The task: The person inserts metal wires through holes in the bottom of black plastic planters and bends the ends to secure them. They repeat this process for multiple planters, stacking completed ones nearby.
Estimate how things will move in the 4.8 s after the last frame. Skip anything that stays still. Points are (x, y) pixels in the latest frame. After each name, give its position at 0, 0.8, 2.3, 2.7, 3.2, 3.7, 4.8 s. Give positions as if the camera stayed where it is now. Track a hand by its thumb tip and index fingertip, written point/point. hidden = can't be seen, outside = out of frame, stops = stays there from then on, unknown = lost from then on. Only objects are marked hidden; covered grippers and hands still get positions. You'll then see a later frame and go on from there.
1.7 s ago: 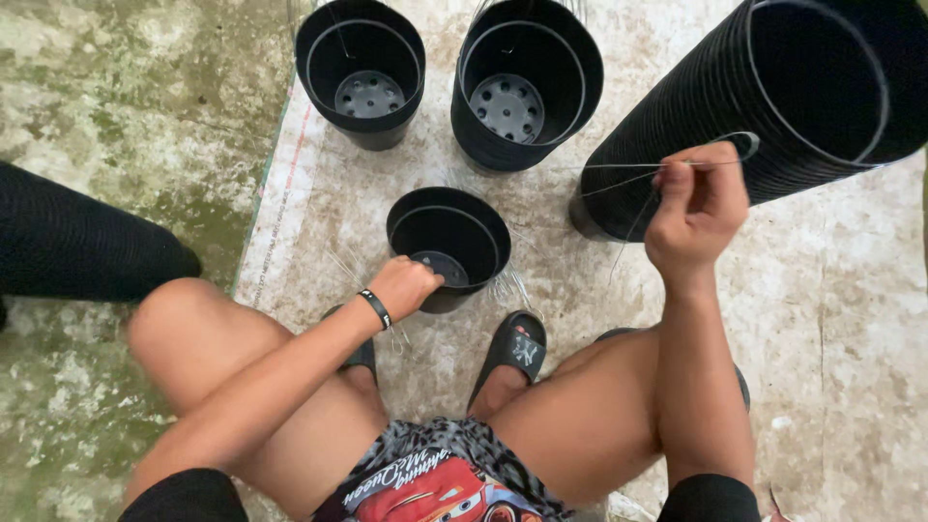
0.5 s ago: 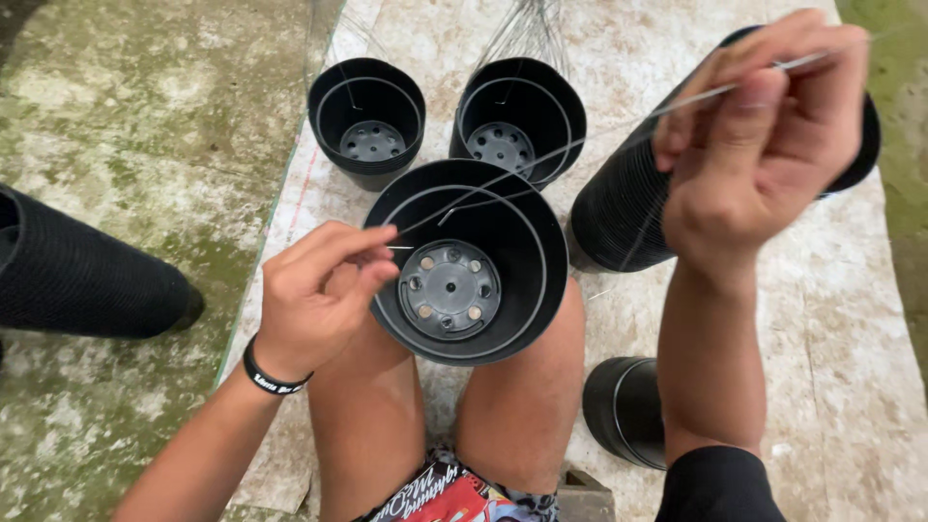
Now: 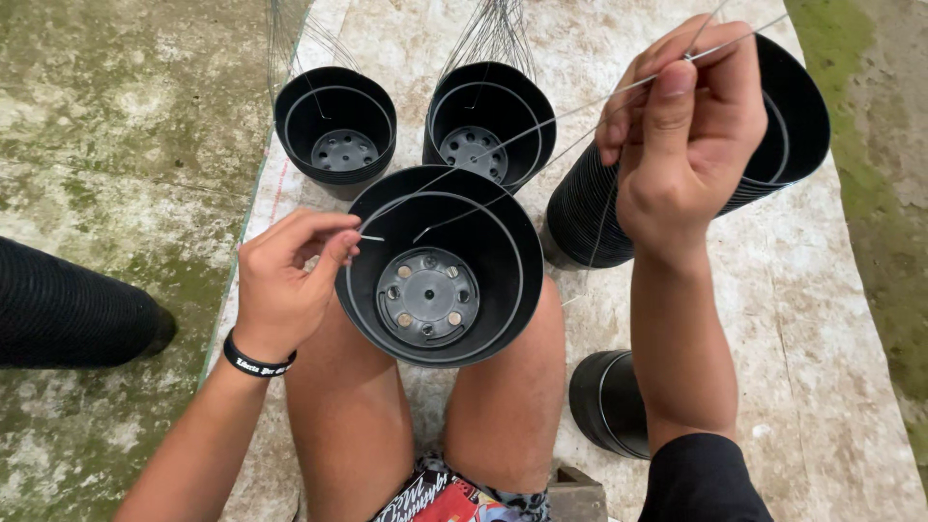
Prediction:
black plastic planter: (438, 268) (434, 270) (396, 292) (428, 287) (429, 285) (436, 287) (440, 277)
three-strand metal wire hanger: (587, 110) (492, 117) (350, 114) (429, 127) (509, 119) (511, 122) (526, 119)
left hand: (350, 234)/(349, 224) (314, 199)/(313, 198) (312, 222)/(314, 220) (336, 235)/(338, 230) (372, 235)/(372, 231) (386, 228)/(384, 227) (385, 217)/(382, 215)
right hand: (676, 69)/(655, 88) (560, 300)/(545, 282) (487, 259)/(489, 254) (535, 240)/(525, 226) (527, 228)/(528, 227) (508, 256)/(523, 235) (507, 222)/(529, 228)

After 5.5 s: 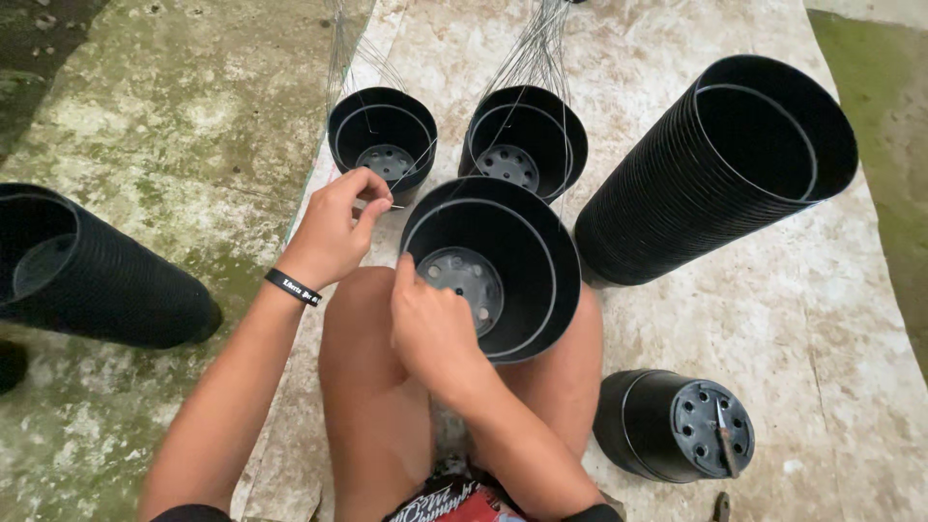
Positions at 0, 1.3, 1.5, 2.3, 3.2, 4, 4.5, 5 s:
black plastic planter: (486, 271) (454, 265) (453, 267) (461, 270) (485, 259) (475, 262) stops
three-strand metal wire hanger: (471, 109) (470, 132) (468, 133) (476, 131) (424, 145) (427, 162) (400, 168) (392, 160)
left hand: (385, 202)/(383, 196) (430, 215)/(430, 212) (428, 215)/(429, 213) (435, 221)/(432, 217) (434, 272)/(443, 224) (424, 306)/(427, 291) (424, 312)/(423, 291) (429, 312)/(430, 303)
right hand: (409, 305)/(412, 259) (485, 288)/(488, 270) (484, 290)/(487, 271) (485, 290)/(486, 270) (492, 324)/(485, 304) (441, 332)/(445, 309) (442, 334)/(443, 314) (451, 333)/(460, 322)

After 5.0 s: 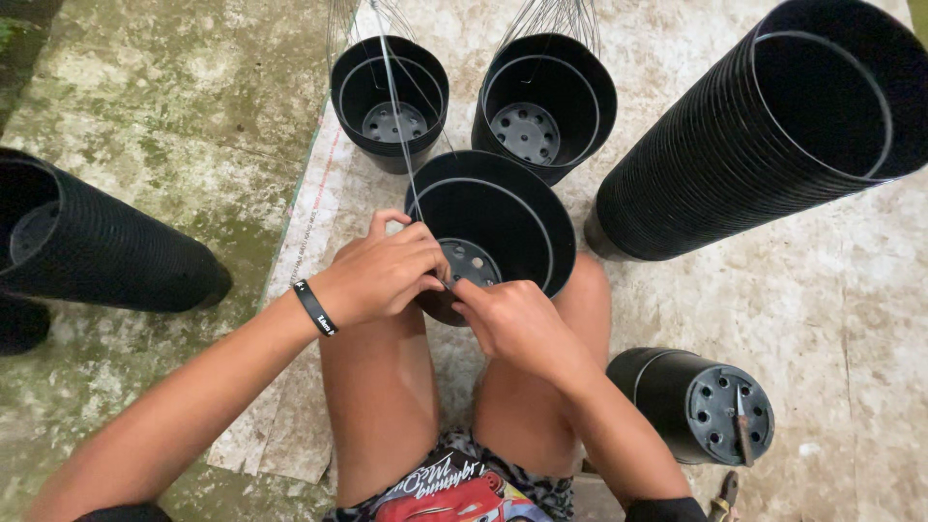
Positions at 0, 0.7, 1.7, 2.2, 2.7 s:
three-strand metal wire hanger: (397, 123) (439, 132) (475, 134) (456, 146) (441, 141)
left hand: (436, 288)/(437, 278) (448, 304)/(452, 291) (459, 306)/(466, 306) (455, 314)/(457, 302) (456, 321)/(466, 318)
right hand: (458, 311)/(467, 300) (456, 285)/(455, 280) (480, 260)/(474, 266) (474, 266)/(468, 267) (501, 351)/(496, 325)

